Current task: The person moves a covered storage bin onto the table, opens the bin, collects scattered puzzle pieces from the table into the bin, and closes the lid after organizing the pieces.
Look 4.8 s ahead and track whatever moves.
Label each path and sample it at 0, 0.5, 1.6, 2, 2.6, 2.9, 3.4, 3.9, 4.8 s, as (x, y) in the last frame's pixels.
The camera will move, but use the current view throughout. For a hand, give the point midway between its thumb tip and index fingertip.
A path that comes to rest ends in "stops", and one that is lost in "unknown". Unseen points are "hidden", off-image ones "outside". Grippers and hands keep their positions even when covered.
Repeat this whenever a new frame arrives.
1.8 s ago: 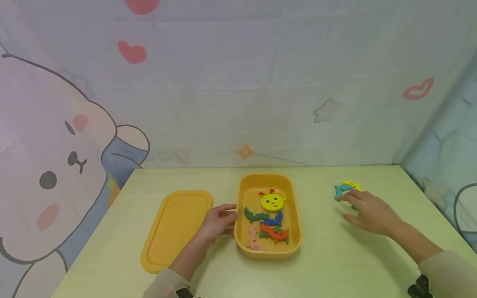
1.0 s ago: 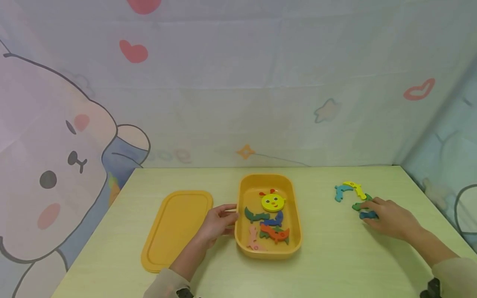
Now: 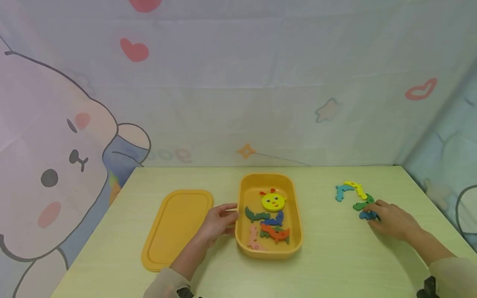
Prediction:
blue puzzle piece: (369, 215) (367, 217) (361, 214) (355, 210) (344, 204) (338, 201) (327, 198) (317, 198) (290, 203)
right hand: (356, 215) (355, 215) (352, 212) (347, 207) (337, 203) (332, 201) (321, 198) (312, 198) (286, 202)

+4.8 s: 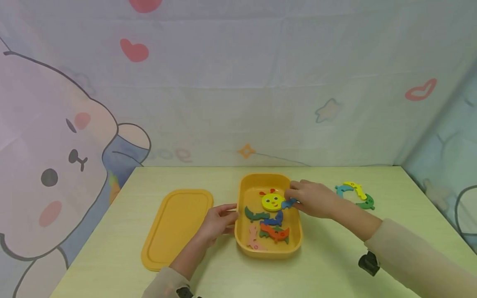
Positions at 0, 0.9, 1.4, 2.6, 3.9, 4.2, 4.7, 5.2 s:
blue puzzle piece: (290, 203) (272, 211) (270, 212) (276, 219) stops
right hand: (286, 202) (270, 208) (268, 209) (267, 206) (298, 189) (308, 189) (321, 187) (331, 190)

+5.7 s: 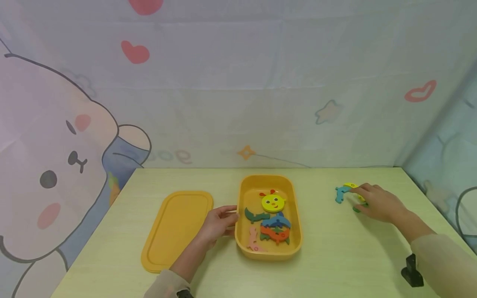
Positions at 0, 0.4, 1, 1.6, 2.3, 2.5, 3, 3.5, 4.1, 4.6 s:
green puzzle piece: (359, 208) (359, 208) (362, 208) (360, 209) (360, 210) (360, 211) (360, 212) (359, 212) (355, 209) (347, 205)
right hand: (344, 197) (347, 203) (349, 207) (348, 209) (346, 210) (347, 210) (347, 210) (347, 210) (343, 206) (336, 203)

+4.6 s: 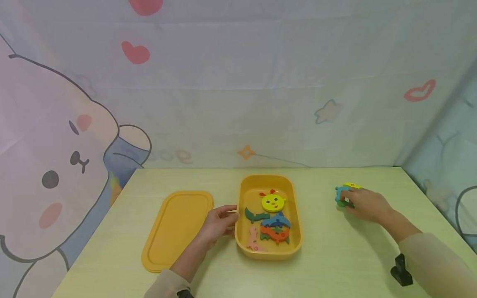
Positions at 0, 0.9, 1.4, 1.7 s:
green puzzle piece: (345, 204) (328, 194) (317, 189) (310, 185)
right hand: (336, 202) (320, 192) (310, 188) (304, 185)

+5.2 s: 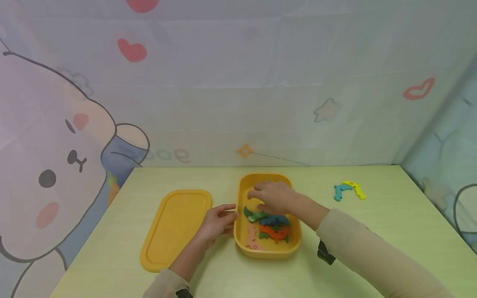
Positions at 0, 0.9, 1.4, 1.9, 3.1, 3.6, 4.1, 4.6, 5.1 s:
turquoise puzzle piece: (341, 190) (341, 190) (341, 190) (341, 190) (341, 190) (341, 190) (339, 196) (338, 197) (338, 200)
right hand: (251, 202) (264, 192) (278, 185) (293, 182) (319, 182) (326, 188) (328, 192) (328, 195) (328, 199)

